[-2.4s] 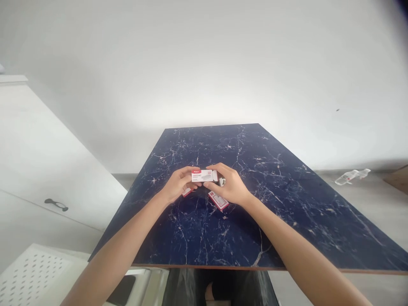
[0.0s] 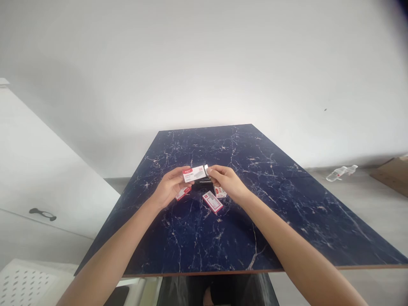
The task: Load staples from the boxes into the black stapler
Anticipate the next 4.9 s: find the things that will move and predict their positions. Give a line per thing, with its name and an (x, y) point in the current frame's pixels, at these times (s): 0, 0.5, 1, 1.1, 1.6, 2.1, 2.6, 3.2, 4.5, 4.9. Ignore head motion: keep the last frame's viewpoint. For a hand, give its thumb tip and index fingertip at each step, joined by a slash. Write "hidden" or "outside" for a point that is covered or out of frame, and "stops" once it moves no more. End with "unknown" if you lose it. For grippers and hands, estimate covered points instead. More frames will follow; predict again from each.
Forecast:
black stapler with orange tip: (202, 184) (202, 180) (202, 177) stops
red and white staple box: (194, 174) (196, 180) (196, 206) stops
left hand: (185, 176)/(189, 168) (190, 182)/(195, 178) (188, 179)/(191, 175) stops
right hand: (208, 169)/(207, 176) (209, 173)/(209, 177) (219, 173)/(219, 168) (219, 177)/(217, 172) (214, 181)/(214, 178) (229, 170)/(225, 165) (222, 174)/(218, 170) (223, 177)/(218, 175) (221, 174)/(217, 173) (220, 174)/(218, 176)

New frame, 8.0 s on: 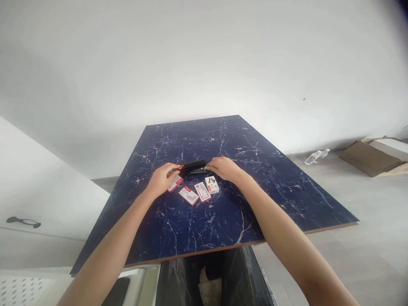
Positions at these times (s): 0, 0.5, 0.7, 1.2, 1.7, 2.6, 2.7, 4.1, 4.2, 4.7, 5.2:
black stapler with orange tip: (193, 167) (192, 166) (193, 167) (198, 170) (198, 170) (198, 170) (198, 170) (204, 171) stops
red and white staple box: (189, 196) (189, 196) (189, 196) (188, 198) (175, 202) (190, 182) (191, 183) (180, 182) (178, 174) (188, 181) (197, 182)
red and white staple box: (175, 184) (175, 184) (175, 184) (176, 188) (173, 196) (189, 177) (190, 178) (179, 179) (176, 171) (187, 180) (196, 178)
red-bordered white staple box: (203, 192) (203, 192) (203, 192) (203, 200) (195, 211) (212, 187) (213, 187) (196, 185) stops
small white box with black picture: (212, 184) (212, 184) (212, 184) (212, 184) (212, 184) (211, 181) (211, 180) (193, 167) stops
left hand: (179, 172)/(181, 168) (181, 174)/(180, 164) (184, 176)/(183, 164) (179, 199)/(185, 182) (179, 210)/(177, 192) (189, 193)/(192, 163) (192, 194)/(196, 164) (177, 182)/(181, 172) (180, 179)/(180, 169) (192, 191)/(191, 171) (199, 188)/(199, 171)
right hand: (207, 167)/(205, 169) (210, 174)/(204, 153) (205, 173)/(204, 151) (208, 209)/(201, 203) (199, 222)/(191, 209) (211, 194)/(215, 184) (212, 192)/(216, 183) (203, 160)/(202, 155) (203, 160)/(201, 156) stops

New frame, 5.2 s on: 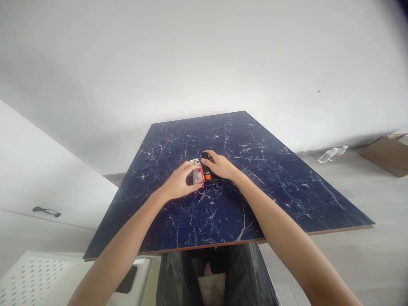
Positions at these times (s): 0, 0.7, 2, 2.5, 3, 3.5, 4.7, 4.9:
black stapler with orange tip: (207, 167) (206, 168) (207, 168) (207, 169) (207, 169) (206, 168) (279, 150) (280, 146)
red and white staple box: (198, 178) (198, 179) (198, 178) (198, 178) (198, 178) (198, 178) (269, 154) (273, 155)
red and white staple box: (198, 175) (198, 176) (197, 173) (197, 173) (197, 173) (197, 173) (269, 149) (273, 151)
red-bordered white staple box: (200, 184) (200, 184) (200, 184) (200, 184) (200, 184) (200, 184) (269, 159) (273, 159)
small white box with black picture: (196, 163) (196, 163) (196, 163) (196, 163) (196, 163) (196, 163) (262, 143) (265, 143)
left hand: (201, 185)/(201, 168) (199, 186)/(201, 173) (183, 169)/(192, 162) unknown
right hand: (203, 160)/(203, 153) (204, 160)/(204, 152) (203, 160)/(204, 154) (203, 160)/(203, 155) (203, 160)/(204, 155) (204, 159)/(205, 155) (283, 151)/(282, 152) (286, 150)/(288, 149)

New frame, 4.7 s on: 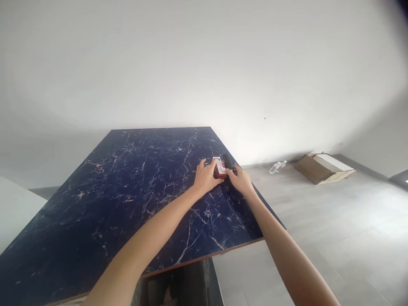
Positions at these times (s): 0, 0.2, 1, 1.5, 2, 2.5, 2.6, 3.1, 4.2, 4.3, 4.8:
black stapler with orange tip: (229, 168) (228, 165) (227, 168) (227, 168) (227, 168) (227, 168) (227, 168) (226, 165) (101, 182) (101, 182) (105, 182)
red and white staple box: (221, 167) (222, 169) (218, 170) (218, 170) (218, 170) (218, 170) (218, 170) (218, 170) (89, 182) (89, 184) (92, 183)
small white box with black picture: (217, 161) (217, 162) (213, 162) (213, 162) (213, 162) (213, 162) (213, 162) (213, 162) (103, 172) stops
left hand: (224, 181)/(217, 159) (221, 181)/(218, 168) (151, 172)/(150, 181) (153, 173)/(151, 183) (156, 174)/(152, 186) (155, 173)/(151, 185) (153, 174)/(148, 186) (141, 186)/(130, 200) (87, 188)/(93, 172) (88, 197)/(92, 173) (90, 195)/(95, 173)
right hand: (230, 170)/(231, 170) (231, 170)/(234, 169) (156, 175)/(161, 182) (157, 176)/(161, 182) (161, 179)/(163, 185) (161, 176)/(165, 182) (165, 171)/(168, 177) (223, 165)/(226, 169) (116, 168)/(119, 171) (117, 167)/(117, 168) (122, 169)/(119, 168)

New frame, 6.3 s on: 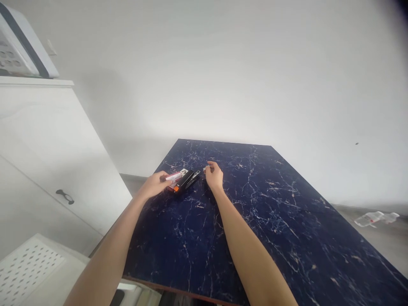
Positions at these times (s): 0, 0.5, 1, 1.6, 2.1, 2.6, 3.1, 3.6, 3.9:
black stapler with orange tip: (185, 181) (184, 182) (194, 192) stops
red and white staple box: (173, 177) (176, 176) (177, 170) (184, 175) (192, 180) stops
left hand: (173, 181)/(171, 180) (173, 176)/(175, 169) (175, 170)/(174, 164) (181, 175)/(182, 170) (186, 181)/(188, 176) stops
right hand: (209, 167)/(207, 163) (196, 181)/(190, 174) (201, 180)/(200, 178) (206, 174)/(204, 172) (201, 175)/(203, 169) (202, 173)/(201, 170) (203, 173)/(202, 174) (210, 170)/(208, 171) (210, 171)/(207, 175)

